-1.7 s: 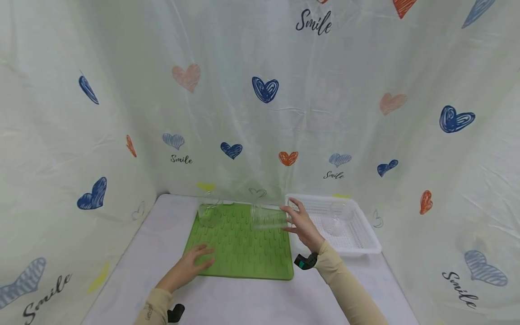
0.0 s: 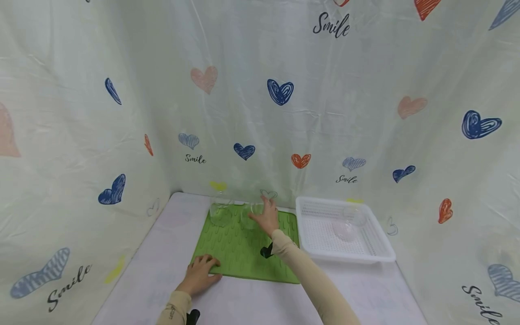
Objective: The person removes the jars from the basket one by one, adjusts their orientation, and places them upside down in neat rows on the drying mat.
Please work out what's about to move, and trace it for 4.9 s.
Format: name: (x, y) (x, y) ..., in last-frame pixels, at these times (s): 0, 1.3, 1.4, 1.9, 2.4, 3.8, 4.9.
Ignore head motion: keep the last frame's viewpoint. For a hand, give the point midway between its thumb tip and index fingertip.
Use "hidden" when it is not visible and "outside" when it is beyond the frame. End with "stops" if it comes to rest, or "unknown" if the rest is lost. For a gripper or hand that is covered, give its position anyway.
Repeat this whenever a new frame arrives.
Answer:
right hand: (252, 205) (249, 211) (249, 210) (250, 211) (253, 208) (268, 230) (360, 237)

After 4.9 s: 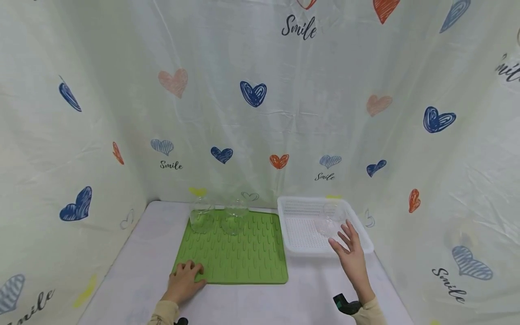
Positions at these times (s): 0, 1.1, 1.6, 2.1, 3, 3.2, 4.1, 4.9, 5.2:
clear plastic jar: (330, 219) (330, 219) (330, 219) (330, 219) (328, 220) (329, 219) (325, 203) (308, 202) (296, 209)
right hand: (338, 232) (339, 222) (335, 223) (335, 222) (333, 222) (334, 222) (326, 209) (311, 206) (298, 211)

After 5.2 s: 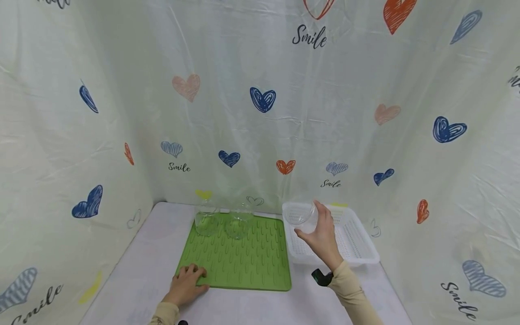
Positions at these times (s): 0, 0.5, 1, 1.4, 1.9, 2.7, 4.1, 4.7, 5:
clear plastic jar: (302, 215) (283, 227) (282, 229) (283, 229) (281, 230) (271, 233) stops
left hand: (203, 287) (203, 287) (202, 283) (203, 256) (228, 222) (268, 233) (254, 231) stops
right hand: (303, 217) (287, 227) (285, 230) (286, 229) (283, 230) (273, 238) (301, 208) (287, 228) (285, 229)

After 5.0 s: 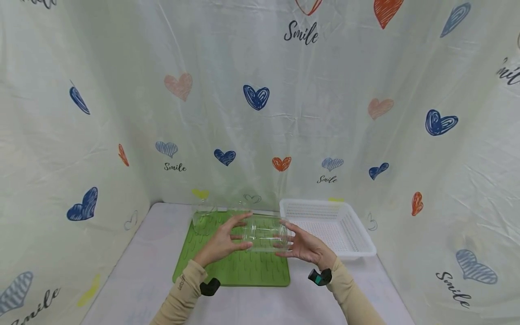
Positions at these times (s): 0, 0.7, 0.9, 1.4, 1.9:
clear plastic jar: (266, 233) (271, 232) (272, 229) (274, 213) (269, 211)
left hand: (249, 231) (235, 228) (224, 234) (200, 272) (198, 284)
right hand: (282, 225) (284, 222) (286, 219) (284, 202) (269, 205)

